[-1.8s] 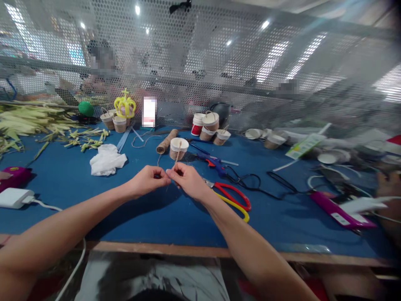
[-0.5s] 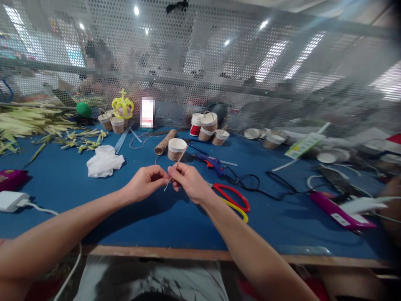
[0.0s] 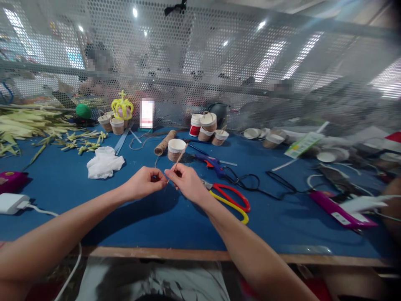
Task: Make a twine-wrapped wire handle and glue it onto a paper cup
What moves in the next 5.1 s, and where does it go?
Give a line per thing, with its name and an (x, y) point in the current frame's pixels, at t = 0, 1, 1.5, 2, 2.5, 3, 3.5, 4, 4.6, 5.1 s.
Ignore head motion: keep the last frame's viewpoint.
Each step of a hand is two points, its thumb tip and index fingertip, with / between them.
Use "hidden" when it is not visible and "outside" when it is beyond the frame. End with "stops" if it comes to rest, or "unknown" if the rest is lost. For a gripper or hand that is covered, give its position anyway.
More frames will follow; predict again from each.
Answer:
twine-wrapped wire: (175, 166) (174, 165) (175, 164) (174, 164) (174, 164) (173, 165) (167, 166) (170, 164) (170, 161) (172, 165)

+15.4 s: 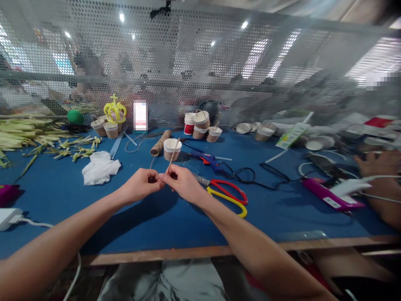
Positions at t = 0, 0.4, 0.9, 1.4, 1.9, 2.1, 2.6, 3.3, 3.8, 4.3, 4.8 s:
twine-wrapped wire: (170, 164) (168, 163) (168, 163) (169, 164) (170, 163) (170, 162) (168, 162) (168, 164) (168, 164) (167, 165) (154, 155)
left hand: (167, 184)/(160, 188) (167, 185)/(161, 188) (167, 183)/(160, 187) (167, 183)/(160, 187) (165, 183)/(160, 187) (165, 185)/(161, 188) (166, 184)/(160, 188) (168, 182)/(162, 188) (167, 185)/(163, 188) (168, 184)/(162, 189) (162, 167)/(158, 171)

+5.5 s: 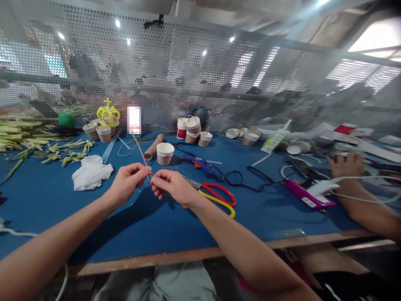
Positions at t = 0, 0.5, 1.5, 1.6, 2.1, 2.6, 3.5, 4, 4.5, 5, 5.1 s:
twine-wrapped wire: (143, 158) (135, 153) (128, 146) stops
blue hot glue gun: (199, 163) (197, 162) (181, 158) (179, 162) (174, 166) (172, 167) (173, 168) (172, 169) (176, 167) (176, 169) (178, 164)
left hand: (150, 167)/(147, 176) (145, 161)/(142, 169) (138, 155)/(136, 162) (138, 155)/(136, 162) (140, 157)/(137, 165) stops
right hand: (152, 179)/(154, 183) (199, 163)/(201, 166) (174, 167)/(174, 174) (170, 173)/(171, 179) (168, 176)/(171, 184) (167, 176)/(172, 186) (168, 178)/(175, 187) (169, 180)/(171, 186) (173, 177)/(174, 184) stops

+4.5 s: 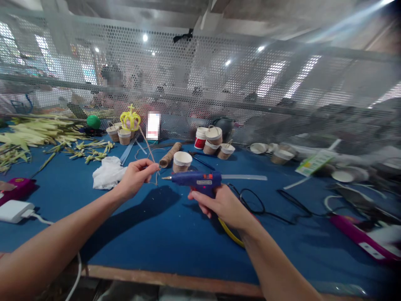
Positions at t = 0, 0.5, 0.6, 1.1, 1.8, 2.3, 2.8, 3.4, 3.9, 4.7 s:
twine-wrapped wire: (150, 152) (151, 152) (151, 153) (152, 153) (153, 155) (155, 159) (174, 173) (181, 181) (183, 180) (180, 178)
blue hot glue gun: (197, 180) (197, 182) (198, 177) (199, 178) (220, 169) (214, 171) (219, 176) stops
left hand: (159, 164)/(156, 171) (160, 165)/(156, 172) (160, 166)/(156, 173) (160, 166)/(156, 173) (161, 168)/(158, 175) (162, 170)/(159, 177) (176, 193)/(169, 200) (179, 198)/(174, 207) (175, 200)/(173, 203) (175, 200)/(167, 205)
right hand: (192, 191)/(191, 198) (191, 192)/(193, 198) (193, 189)/(194, 195) (196, 190)/(198, 193) (219, 169)/(219, 171) (214, 171)/(220, 173) (169, 185)/(167, 181) (173, 191)/(177, 194) (175, 188)/(176, 192) (170, 189)/(174, 196)

